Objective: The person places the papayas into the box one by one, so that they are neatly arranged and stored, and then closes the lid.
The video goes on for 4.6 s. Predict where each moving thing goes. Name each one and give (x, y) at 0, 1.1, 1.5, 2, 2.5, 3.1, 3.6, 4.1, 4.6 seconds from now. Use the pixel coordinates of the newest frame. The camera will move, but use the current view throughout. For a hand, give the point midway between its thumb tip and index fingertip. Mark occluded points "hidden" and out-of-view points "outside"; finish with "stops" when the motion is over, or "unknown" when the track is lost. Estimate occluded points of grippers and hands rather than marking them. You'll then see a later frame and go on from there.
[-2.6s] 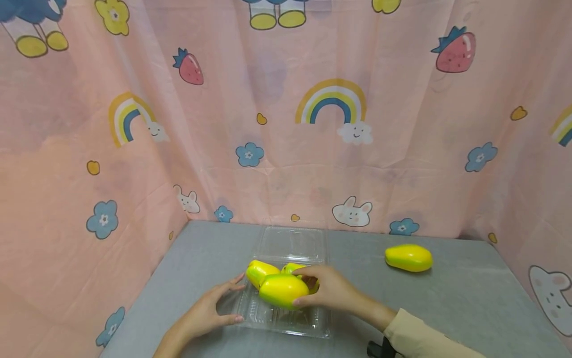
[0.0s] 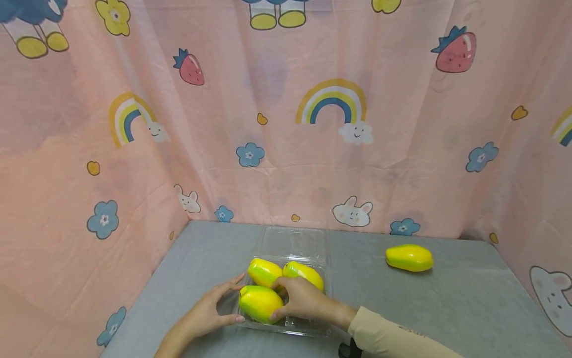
right hand: (277, 303) (280, 306) (283, 303) (309, 286) (368, 250) (410, 243) (416, 249) (416, 250) (411, 251)

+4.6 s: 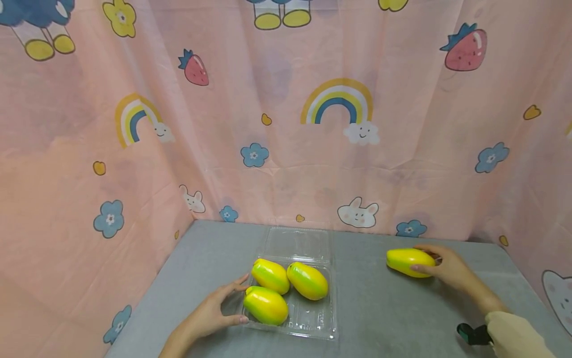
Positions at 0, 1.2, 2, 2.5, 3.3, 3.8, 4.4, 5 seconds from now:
yellow-green papaya: (411, 263) (359, 276) (317, 291) (310, 302) (306, 311) stops
right hand: (418, 254) (368, 269) (329, 286) (322, 296) (316, 308) (316, 310) (318, 309) (348, 245)

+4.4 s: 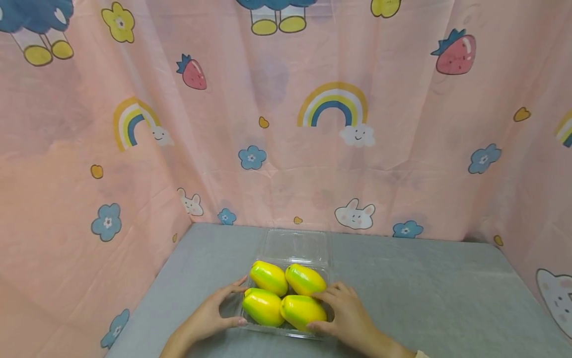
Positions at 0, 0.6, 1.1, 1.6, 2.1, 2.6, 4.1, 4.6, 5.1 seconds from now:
clear plastic box with hinged lid: (295, 247) (295, 247) (295, 247) (294, 246) (293, 243) (293, 238) (291, 232) (290, 246) (288, 273)
left hand: (257, 302) (247, 262) (262, 241) (266, 240) (267, 238) (265, 234) (255, 241) (246, 254) (245, 274)
right hand: (316, 309) (345, 246) (340, 239) (336, 242) (336, 241) (337, 236) (342, 242) (346, 255) (343, 277)

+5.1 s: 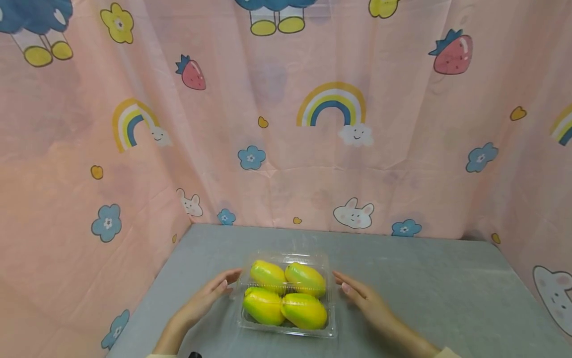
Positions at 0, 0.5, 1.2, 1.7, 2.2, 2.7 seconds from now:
clear plastic box with hinged lid: (288, 272) (287, 291) stops
left hand: (245, 273) (253, 290) (254, 295) stops
right hand: (343, 275) (338, 292) (338, 299) (338, 302) stops

